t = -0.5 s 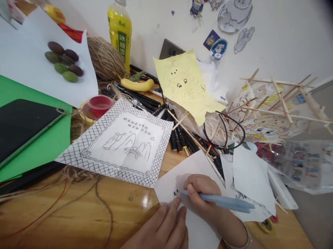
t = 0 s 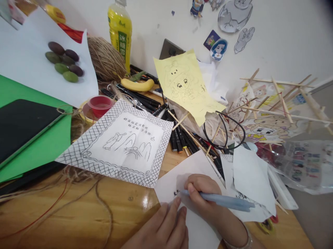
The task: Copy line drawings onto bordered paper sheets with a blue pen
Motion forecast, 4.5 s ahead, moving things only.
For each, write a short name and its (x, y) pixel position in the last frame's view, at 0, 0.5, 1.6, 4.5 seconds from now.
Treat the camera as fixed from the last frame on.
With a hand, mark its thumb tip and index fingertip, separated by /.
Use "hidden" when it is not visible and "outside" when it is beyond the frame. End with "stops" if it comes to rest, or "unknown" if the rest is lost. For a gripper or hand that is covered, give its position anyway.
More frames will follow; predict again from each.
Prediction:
right hand: (190, 182)/(188, 196) (189, 185)/(191, 203) (190, 183)/(188, 199) (188, 183)/(189, 198)

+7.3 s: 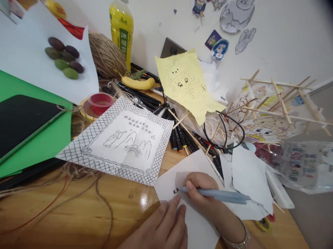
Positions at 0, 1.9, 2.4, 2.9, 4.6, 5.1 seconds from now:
light blue pen: (216, 194) (214, 191) (255, 193) (260, 186) hidden hidden
white paper sheet with small written characters: (193, 208) (193, 208) (192, 201) (191, 196) (189, 195) (200, 197)
right hand: (187, 180)/(190, 195) (190, 178)/(191, 194) (230, 166)/(224, 173) (246, 155)/(245, 152) unknown

